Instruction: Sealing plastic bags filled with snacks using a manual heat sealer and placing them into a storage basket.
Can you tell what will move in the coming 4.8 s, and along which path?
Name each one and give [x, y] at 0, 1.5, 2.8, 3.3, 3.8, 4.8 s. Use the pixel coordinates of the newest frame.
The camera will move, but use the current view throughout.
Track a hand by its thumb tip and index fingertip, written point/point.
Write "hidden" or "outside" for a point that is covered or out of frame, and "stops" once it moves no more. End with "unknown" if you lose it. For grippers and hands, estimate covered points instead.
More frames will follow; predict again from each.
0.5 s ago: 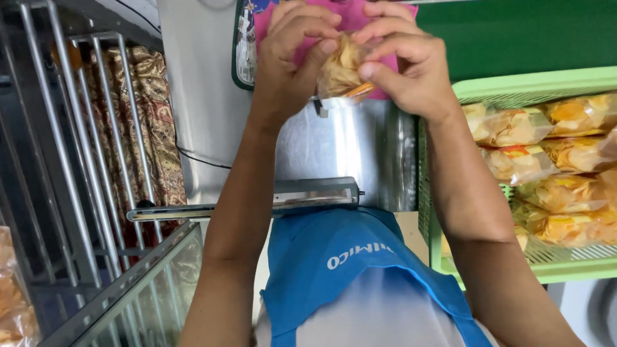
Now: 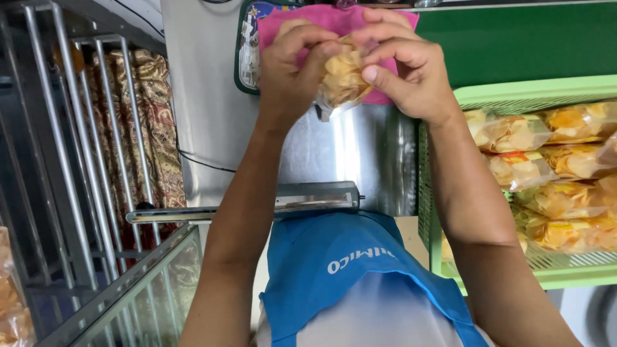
clear plastic bag of yellow chips: [342, 77] [368, 62] [366, 66] [366, 61] [358, 60] [335, 54]
left hand: [334, 42]/[336, 39] [354, 40]/[340, 31] [366, 48]/[368, 42] [364, 45]/[360, 17] [359, 47]/[356, 50] [339, 68]/outside
right hand: [361, 68]/[363, 65] [378, 43]/[385, 41] [369, 59]/[373, 48] [373, 51]/[391, 6] [380, 62]/[387, 19] [344, 46]/[349, 30]

